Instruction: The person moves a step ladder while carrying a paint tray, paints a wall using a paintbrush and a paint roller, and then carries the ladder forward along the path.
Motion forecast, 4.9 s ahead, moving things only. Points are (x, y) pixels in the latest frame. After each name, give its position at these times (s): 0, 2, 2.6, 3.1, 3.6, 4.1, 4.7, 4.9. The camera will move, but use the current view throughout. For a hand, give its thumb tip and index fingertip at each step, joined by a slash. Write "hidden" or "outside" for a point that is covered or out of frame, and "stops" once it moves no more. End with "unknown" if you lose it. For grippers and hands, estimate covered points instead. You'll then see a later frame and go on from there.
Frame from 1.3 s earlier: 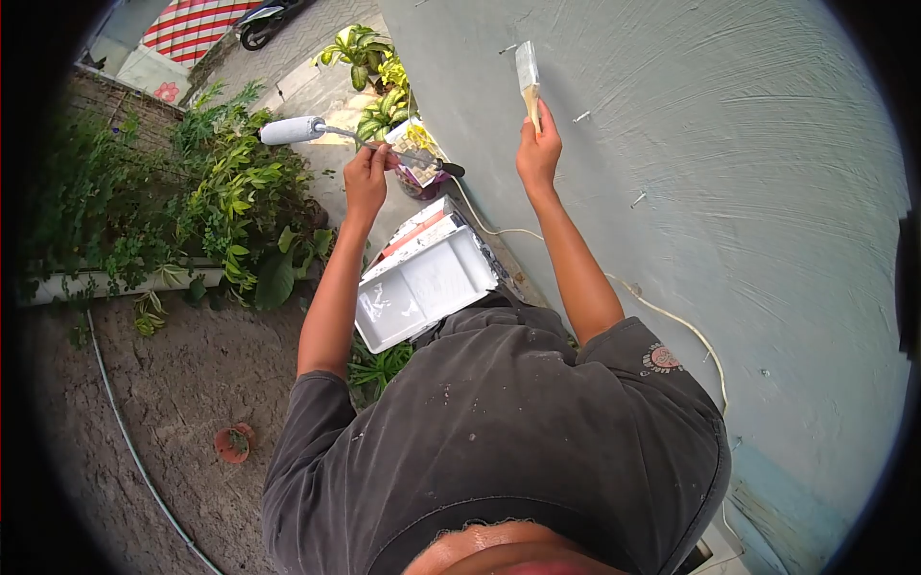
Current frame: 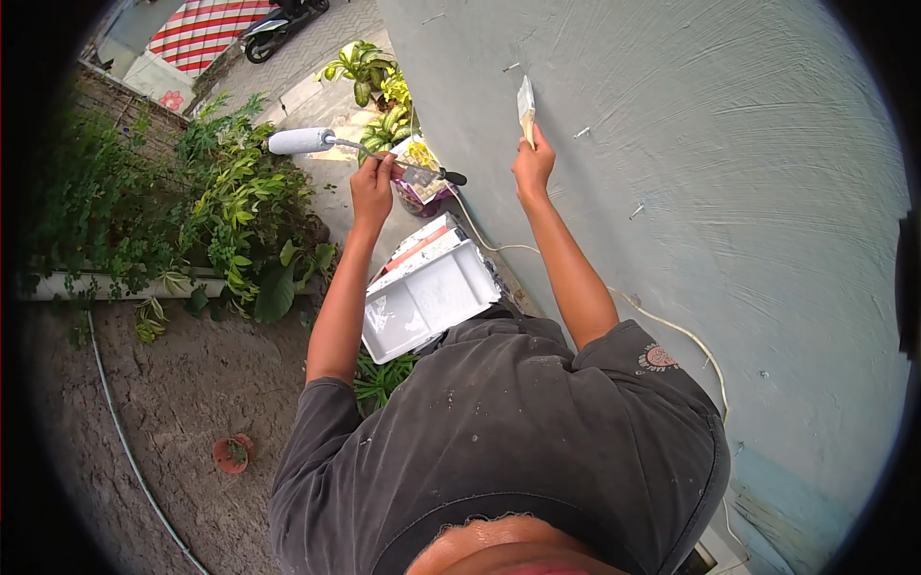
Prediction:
paintbrush with orange-tipped wooden handle: (527, 111) (508, 104) (522, 101) (521, 94) (517, 93) (502, 115) (524, 94) (507, 126)
paint roller with black handle: (345, 144) (327, 162) (333, 160) (330, 158) (332, 161) stops
left hand: (390, 156)/(395, 157) (363, 162)/(370, 163) stops
right hand: (524, 137)/(532, 120) (495, 130)/(494, 124) (512, 133)/(511, 130) (513, 126)/(512, 116) (518, 130)/(515, 126) (511, 150)/(507, 144) (523, 117)/(524, 123) (511, 147)/(510, 152)

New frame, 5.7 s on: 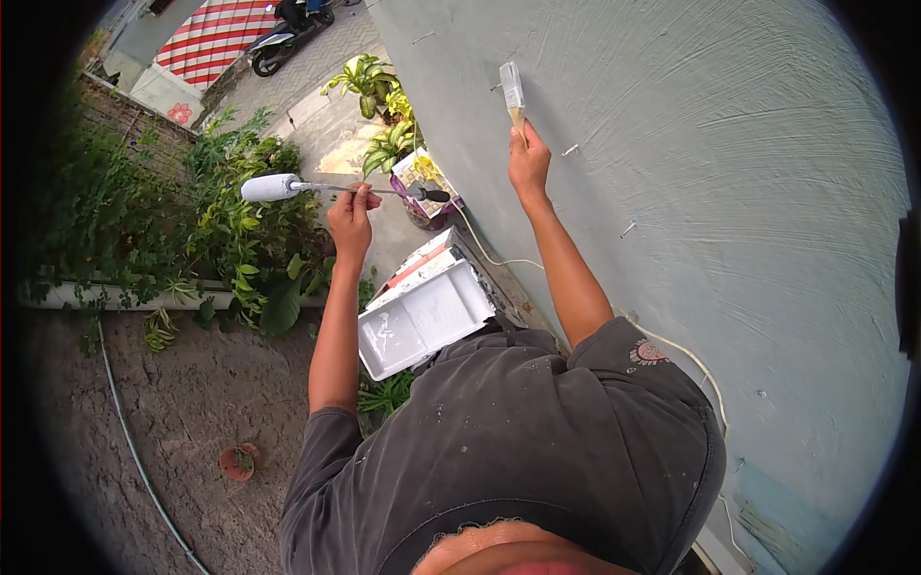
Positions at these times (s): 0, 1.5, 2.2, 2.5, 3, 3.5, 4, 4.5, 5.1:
paintbrush with orange-tipped wooden handle: (514, 98) (532, 230) (533, 246) (548, 259) (549, 256) (537, 255) (471, 238) (399, 258) (374, 329)
paint roller with black handle: (322, 187) (511, 110) (576, 164) (566, 159) (562, 153) (539, 179) stops
white paint tray: (424, 319) (424, 319) (424, 319) (424, 319) (424, 319) (424, 319) (424, 319) (424, 319) (374, 355)
left hand: (363, 187)/(369, 187) (489, 143)/(480, 149) (541, 189)/(532, 191) (540, 185)/(534, 187) (537, 181)/(530, 184) (504, 174)/(498, 180) (373, 194)/(381, 205) (294, 306)/(306, 305) (353, 332)/(369, 328)
right hand: (514, 131)/(515, 129) (535, 250)/(535, 243) (536, 269)/(536, 261) (550, 281)/(551, 272) (550, 277)/(551, 270) (541, 281)/(541, 273) (493, 268)/(492, 258) (427, 258)/(426, 248) (373, 319)/(377, 310)

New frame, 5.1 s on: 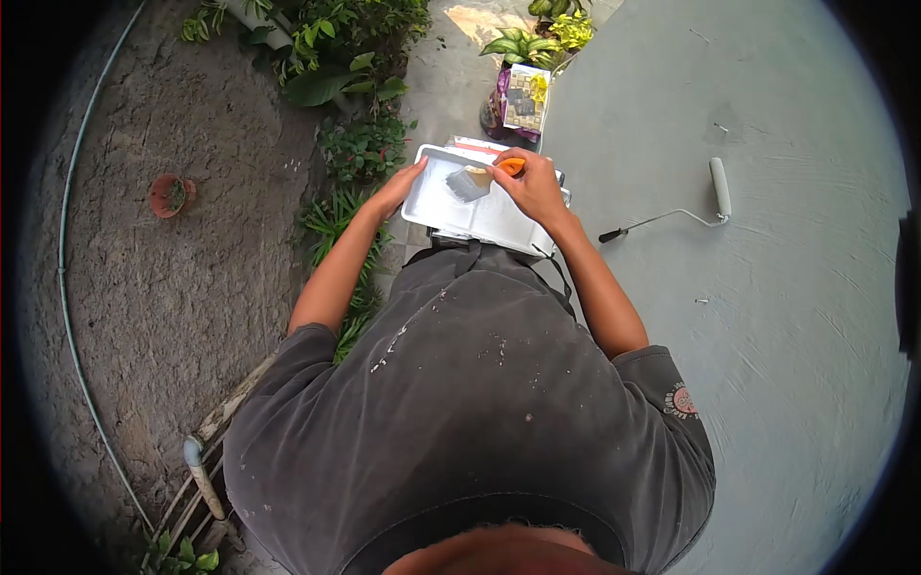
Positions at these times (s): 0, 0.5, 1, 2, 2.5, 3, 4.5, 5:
paintbrush with orange-tipped wooden handle: (481, 177) (459, 174) (560, 118) (811, 39) hidden hidden hidden hidden
white paint tray: (479, 203) (478, 192) (528, 157) (670, 135) (663, 129) (658, 125) hidden (642, 118)
left hand: (426, 158)/(433, 168) (414, 153)/(425, 161) (474, 101)/(494, 116) (634, 36)/(660, 69) (619, 28)/(649, 59) (611, 28)/(639, 57) unknown
right hand: (492, 169)/(500, 165) (459, 170)/(468, 165) (603, 104)/(600, 110) unknown

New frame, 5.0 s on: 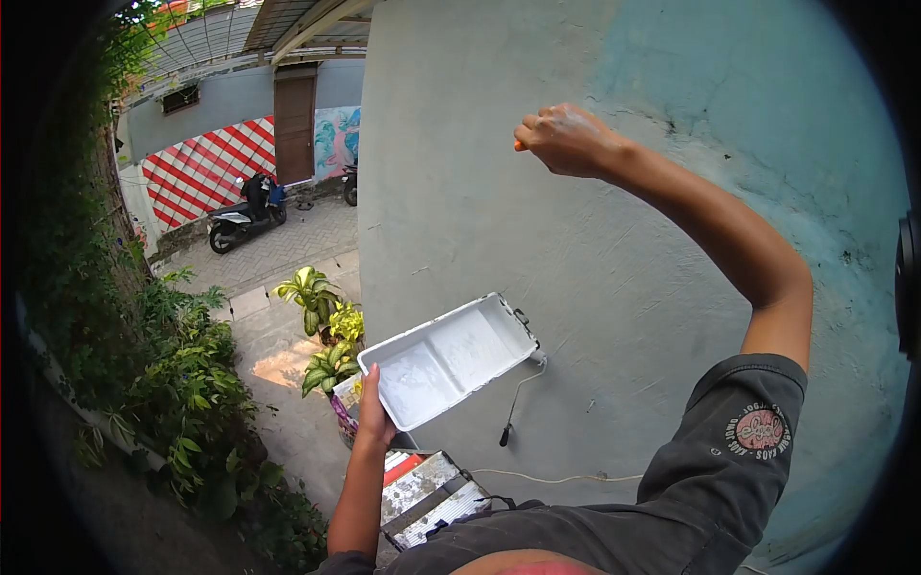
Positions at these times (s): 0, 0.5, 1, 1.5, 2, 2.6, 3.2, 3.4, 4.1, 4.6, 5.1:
paintbrush with orange-tipped wooden handle: (520, 145) (514, 178) (506, 220) (474, 377) (477, 398) (458, 403) (440, 396) (436, 405) (438, 417) (445, 415) (455, 426)
white paint tray: (448, 362) (443, 369) (435, 385) (434, 413) (438, 428) (419, 432) (401, 427) (401, 436) (407, 446) (415, 441) (425, 449)
left hand: (373, 366)/(397, 357) (369, 375)/(390, 367) (359, 391)/(381, 381) (357, 421)/(378, 411) (355, 437)/(373, 428) (367, 506)/(350, 515) (379, 513)/(370, 517) (378, 513)/(371, 517) (378, 512)/(369, 516) (380, 515)/(375, 519) (376, 515)/(366, 514)
right hand: (534, 134)/(540, 134) outside (530, 195)/(528, 191) (497, 360)/(502, 353) (502, 390)/(487, 391) (485, 403)/(467, 395) (469, 396)/(450, 389) (462, 405)/(443, 398) (463, 416)/(441, 412) (470, 413)/(449, 410) (481, 425)/(460, 421)

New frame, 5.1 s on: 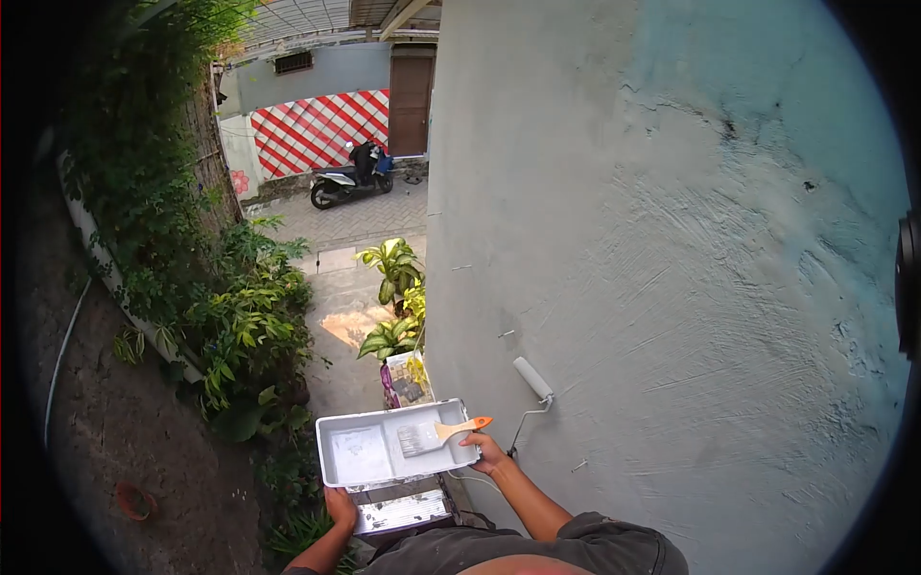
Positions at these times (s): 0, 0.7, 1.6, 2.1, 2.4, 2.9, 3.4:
paintbrush with orange-tipped wooden handle: (437, 434) (448, 434) (484, 421) (475, 403) (417, 398) (424, 364) (458, 340)
white paint tray: (397, 444) (403, 431) (428, 416) (424, 409) (431, 413) (428, 397) (416, 371)
left hand: (339, 484)/(332, 480) (327, 395)/(351, 398) (346, 377)/(375, 380) (346, 372)/(376, 374) (361, 375)/(391, 378) (354, 365)/(387, 366) (342, 352)/(376, 353)
right hand: (462, 443)/(446, 431) (471, 449)/(458, 430) (529, 424)/(524, 412) (516, 388)/(512, 378) (425, 386)/(435, 378) (443, 329)/(452, 337) (499, 314)/(498, 319)

